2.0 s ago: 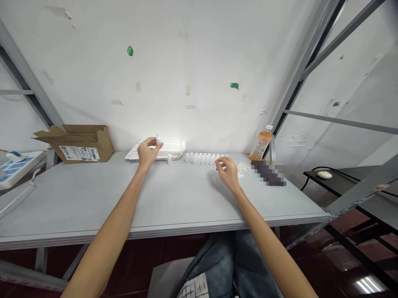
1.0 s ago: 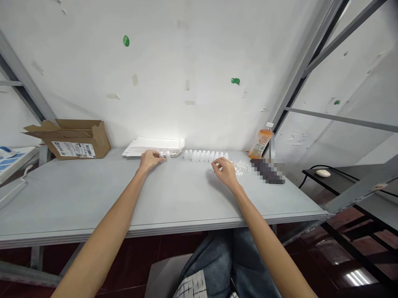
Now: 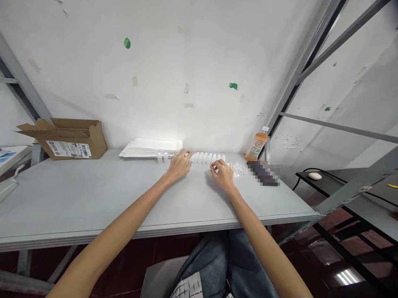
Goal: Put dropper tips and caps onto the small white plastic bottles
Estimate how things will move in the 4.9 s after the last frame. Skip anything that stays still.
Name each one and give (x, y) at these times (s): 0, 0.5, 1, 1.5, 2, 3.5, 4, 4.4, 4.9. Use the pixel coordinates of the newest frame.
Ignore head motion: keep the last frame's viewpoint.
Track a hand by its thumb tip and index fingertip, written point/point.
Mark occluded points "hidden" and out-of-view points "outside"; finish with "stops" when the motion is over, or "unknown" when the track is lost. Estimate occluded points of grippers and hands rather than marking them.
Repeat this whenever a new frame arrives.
small white plastic bottle: (190, 158) (191, 158) (187, 166) (189, 168) (190, 168) (202, 174) stops
small translucent dropper tip: hidden hidden hidden hidden (237, 166) (207, 171) stops
left hand: (191, 162)/(194, 153) (193, 158)/(193, 156) (191, 165)/(192, 165) (194, 169)/(193, 167) (196, 169)/(194, 169) (205, 177)/(207, 171) (205, 176)/(206, 168) (207, 173)/(207, 170) (206, 170)/(207, 177)
right hand: (214, 167)/(211, 168) (214, 167)/(210, 169) (239, 159)/(240, 158) (239, 167)/(239, 166) (238, 165)/(238, 166) (208, 174)/(208, 172) (207, 172)/(207, 173) (208, 173)/(207, 171) (207, 175)/(208, 175)

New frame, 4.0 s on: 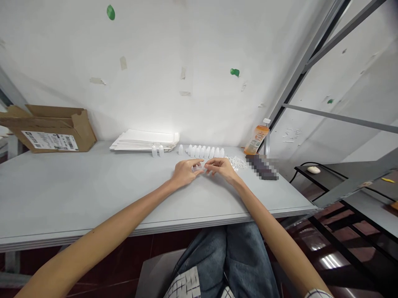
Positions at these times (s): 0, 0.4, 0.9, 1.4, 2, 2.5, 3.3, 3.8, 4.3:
left hand: (203, 170)/(204, 162) (205, 167)/(205, 164) (204, 164)/(205, 172) (200, 165)/(205, 164) (200, 168)/(206, 160) (203, 161)/(204, 158) (204, 167)/(207, 165) stops

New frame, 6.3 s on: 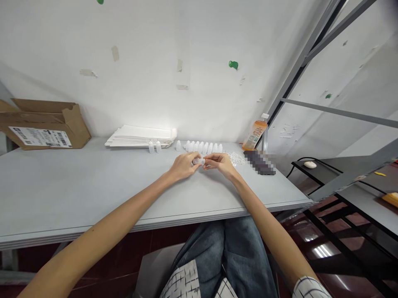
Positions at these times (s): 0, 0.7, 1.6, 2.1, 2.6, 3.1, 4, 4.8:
small white bottle cap: hidden (222, 155) (207, 157) (205, 159) stops
right hand: (205, 161)/(204, 160) (223, 155)/(223, 154) (210, 155)/(209, 157) (207, 159)/(206, 158) (205, 161)/(204, 162) (206, 161)/(203, 159) (206, 161)/(204, 159) (204, 161)/(204, 164)

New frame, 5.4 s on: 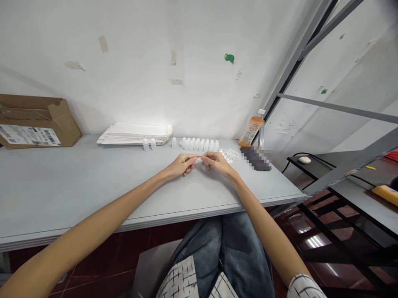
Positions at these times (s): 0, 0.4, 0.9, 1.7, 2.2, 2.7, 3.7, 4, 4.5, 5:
small white plastic bottle: (197, 161) (197, 162) (197, 163) (190, 156) (189, 154) (190, 154) (195, 158) stops
small white bottle cap: (201, 159) (201, 161) (201, 162) (195, 155) (194, 153) (194, 152) (199, 157) (199, 157) (199, 158) (199, 160)
left hand: (199, 159)/(203, 158) (201, 162)/(203, 162) (200, 165)/(203, 160) (193, 159)/(194, 156) (194, 154)/(195, 153) (194, 154)/(196, 153) (197, 158)/(200, 157) (197, 157)/(200, 158) (197, 158)/(200, 158) (197, 160)/(199, 161)
right hand: (201, 157)/(202, 163) (199, 156)/(205, 166) (199, 157)/(208, 168) (207, 154)/(205, 151) (203, 158)/(202, 154) (202, 160)/(202, 158) (203, 157)/(200, 157) (203, 157)/(200, 157) (203, 157)/(200, 157) (202, 161)/(200, 161)

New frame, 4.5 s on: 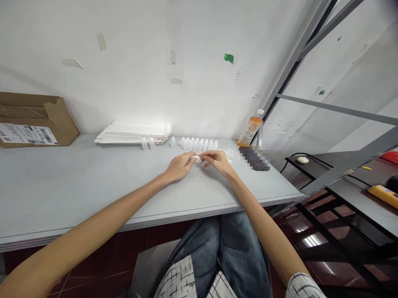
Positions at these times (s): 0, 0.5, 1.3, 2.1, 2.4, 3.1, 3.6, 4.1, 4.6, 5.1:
small white plastic bottle: (195, 158) (194, 160) (196, 159) (166, 139) (160, 137) (156, 141) stops
small white bottle cap: (198, 157) (198, 160) (199, 158) (170, 137) (164, 134) hidden hidden hidden hidden hidden
left hand: (196, 157)/(199, 157) (196, 159)/(198, 160) (197, 159)/(201, 157) (169, 142)/(169, 138) (165, 138)/(164, 135) (158, 135)/(156, 133) (160, 138)/(158, 138) (160, 139)/(158, 139) (161, 138)/(158, 137) (174, 138)/(176, 137)
right hand: (202, 157)/(199, 157) (201, 160)/(198, 161) (200, 158)/(198, 159) (206, 154)/(205, 158) stops

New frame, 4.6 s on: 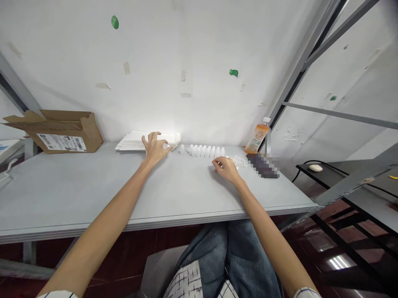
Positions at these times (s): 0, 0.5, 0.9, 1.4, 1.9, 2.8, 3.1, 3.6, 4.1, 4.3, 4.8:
small white plastic bottle: (182, 150) (183, 149) (183, 148) (183, 157) (185, 157) (197, 162) (197, 164) (199, 166) stops
small translucent dropper tip: hidden hidden hidden hidden hidden (223, 151) (205, 158) (203, 164) stops
left hand: (172, 145)/(169, 144) (183, 146)/(185, 145) (183, 147)/(184, 146) (185, 157)/(188, 154) (187, 160)/(188, 160) (200, 163)/(200, 160) (201, 165)/(201, 165) (202, 166)/(203, 167) (201, 163)/(206, 165) (200, 163)/(206, 166) (201, 164)/(206, 161)
right hand: (215, 162)/(213, 167) (215, 162)/(213, 167) (215, 162)/(213, 166) (243, 153)/(241, 151) (237, 161)/(237, 161) (224, 151)/(222, 152) (205, 157)/(203, 160) (202, 165)/(202, 165) stops

